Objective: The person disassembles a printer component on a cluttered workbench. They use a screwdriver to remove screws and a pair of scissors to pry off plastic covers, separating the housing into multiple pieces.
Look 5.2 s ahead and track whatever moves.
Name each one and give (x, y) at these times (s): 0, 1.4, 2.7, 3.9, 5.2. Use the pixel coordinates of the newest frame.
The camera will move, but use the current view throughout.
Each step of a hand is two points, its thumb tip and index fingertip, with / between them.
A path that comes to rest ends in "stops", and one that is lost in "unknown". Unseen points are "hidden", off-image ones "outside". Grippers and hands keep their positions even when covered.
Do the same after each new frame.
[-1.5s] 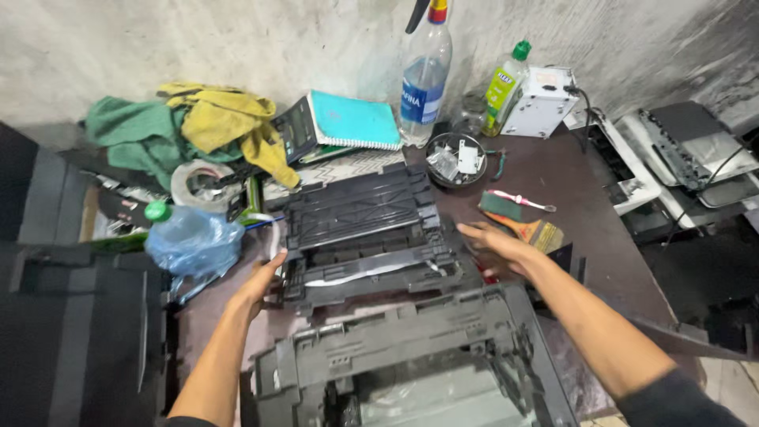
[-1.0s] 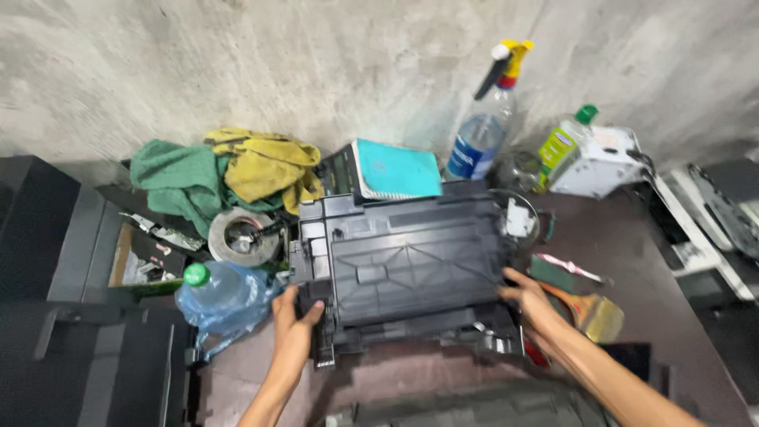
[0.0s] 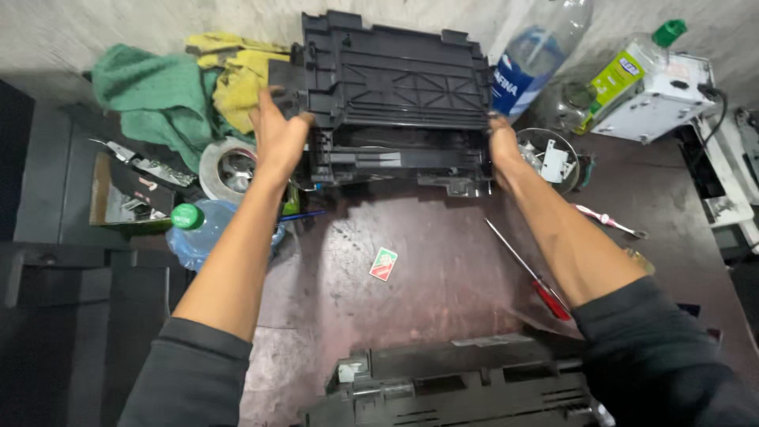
black plastic printer assembly with ribbed panel: (391, 97) (395, 131) stops
gray printer housing: (457, 389) outside (446, 405) (456, 418) (460, 424)
red-handled screwdriver: (534, 279) (534, 279) outside outside outside
left hand: (312, 112)/(269, 81) outside outside outside outside
right hand: (484, 103)/(459, 107) outside/(638, 373) outside outside outside

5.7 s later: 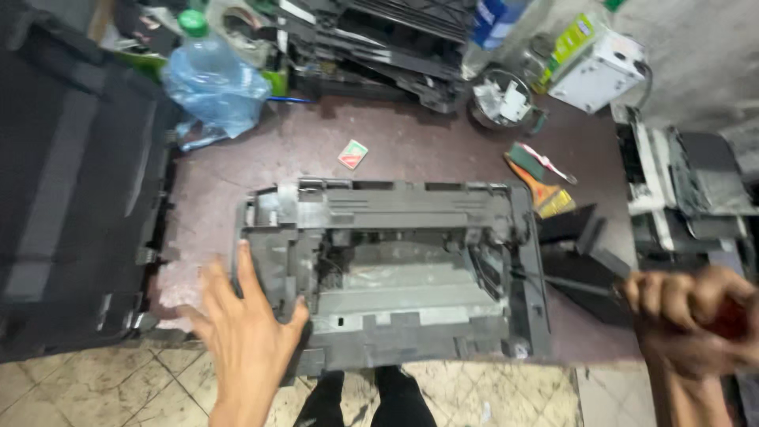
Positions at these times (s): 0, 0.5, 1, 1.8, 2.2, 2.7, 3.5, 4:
red-handled screwdriver: (629, 294) (615, 290) (617, 293) (598, 264) (601, 280) (589, 278) (586, 274) (590, 263)
left hand: (299, 296)/(238, 237) (499, 331)/(503, 302) (549, 295)/(592, 277) (547, 276)/(567, 262) (530, 269)/(539, 247) (500, 276)/(502, 265) (495, 273)/(494, 269) (496, 270)/(490, 259)
right hand: outside/(699, 323) (645, 314)/(626, 279) (645, 286)/(670, 269) (572, 274)/(603, 249) (570, 266)/(588, 250) (560, 268)/(578, 253) (560, 270)/(581, 254) (574, 268)/(612, 236)

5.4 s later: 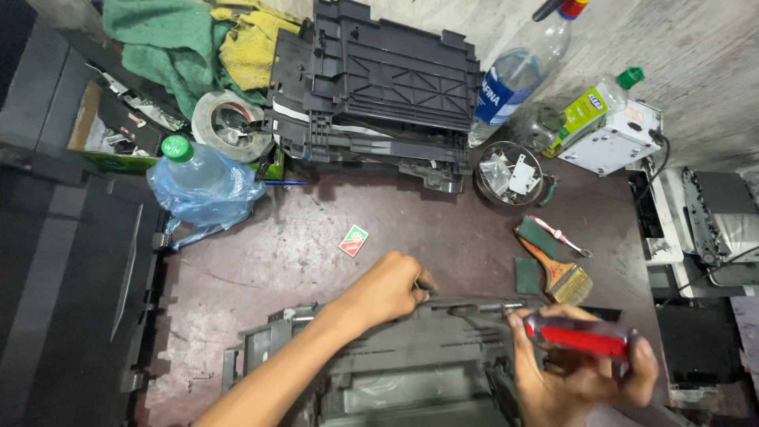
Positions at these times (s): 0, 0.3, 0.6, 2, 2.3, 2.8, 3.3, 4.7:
red-handled screwdriver: (540, 330) (553, 334) (545, 343) outside outside outside outside outside
left hand: (423, 296)/(434, 284) (401, 294)/(416, 282) (262, 280)/(265, 261) (311, 380)/(315, 367) (308, 372)/(313, 358) (311, 368)/(314, 351) (300, 362)/(309, 344) (229, 349)/(226, 331)
right hand: (515, 318)/(620, 342) (537, 336)/(592, 316) (514, 321)/(540, 302) outside outside outside outside outside

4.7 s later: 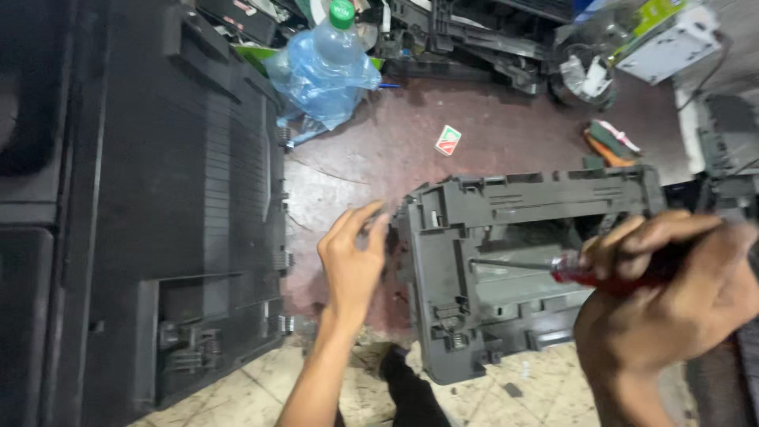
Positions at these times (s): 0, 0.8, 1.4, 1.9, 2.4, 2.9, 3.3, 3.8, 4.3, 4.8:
red-handled screwdriver: (572, 269) (607, 320) (596, 330) (596, 315) (607, 315) (545, 277) (524, 262) (495, 256) (483, 236) (490, 238)
left hand: (383, 222)/(378, 206) (539, 297)/(561, 272) (568, 315)/(570, 319) (580, 309)/(567, 312) (564, 300)/(570, 302) (498, 279)/(530, 269) (481, 265)/(485, 246) (449, 262)/(466, 243) (435, 261)/(437, 234) (426, 257)/(423, 233)
right hand: (725, 218)/(631, 247) (680, 325)/(605, 330) (630, 291)/(613, 279) (587, 290)/(598, 256) (584, 333)/(578, 279) (550, 258)/(572, 220) (495, 265)/(510, 251) (491, 274)/(489, 209) (481, 253)/(483, 197) (488, 256)/(492, 202)

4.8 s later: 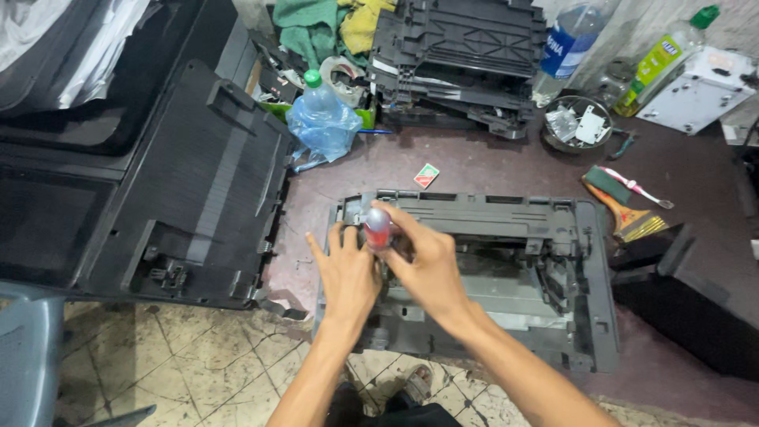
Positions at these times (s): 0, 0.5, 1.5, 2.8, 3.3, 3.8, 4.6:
red-handled screwdriver: (378, 235) (367, 244) (445, 225) (571, 227) (600, 196) (566, 223) (544, 240)
left hand: (370, 264)/(369, 243) (367, 265)/(367, 248) (389, 265)/(375, 246) (548, 228)/(550, 213) (531, 213)/(531, 161) (391, 230)/(373, 211) (348, 253)/(334, 239)
right hand: (377, 250)/(379, 205) (361, 257)/(374, 205) (431, 237)/(445, 207) (566, 220)/(562, 209) (601, 217)/(612, 199) (573, 228)/(569, 223) (584, 285)/(604, 283)

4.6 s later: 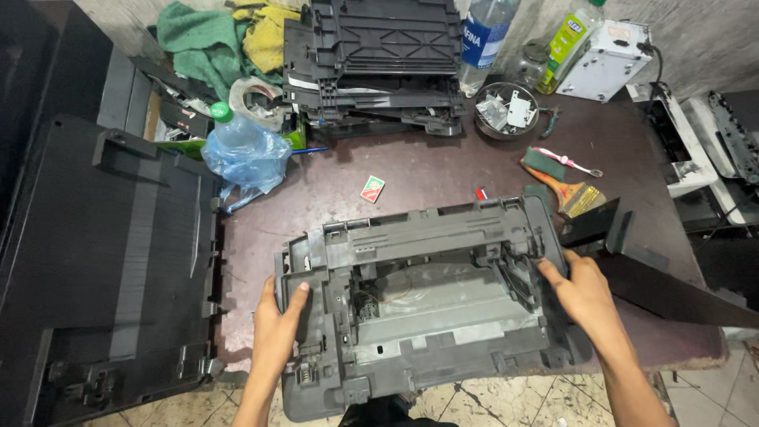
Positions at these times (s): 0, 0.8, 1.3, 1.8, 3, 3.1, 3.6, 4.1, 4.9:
gray printer housing: (427, 306) (423, 306) (418, 306) (402, 277) (406, 281) (398, 280) (382, 279) (382, 276) (391, 283)
small metal scissors: hidden hidden hidden (550, 297) (543, 294) (520, 304) (496, 296) (461, 284) (523, 319)
left hand: (304, 287)/(285, 272) (301, 294)/(276, 274) (300, 284)/(284, 269) (302, 188)/(288, 172) (445, 415)/(426, 338) (433, 423)/(410, 343) (435, 402)/(393, 361) (413, 365)/(400, 375) (431, 362)/(415, 369)
right hand: (543, 264)/(558, 256) (540, 278)/(562, 247) (540, 306)/(564, 265) (493, 372)/(531, 340) (518, 312)/(517, 303) (501, 319)/(501, 310) (474, 311)/(478, 304) (458, 302)/(453, 292) (494, 333)/(495, 329)

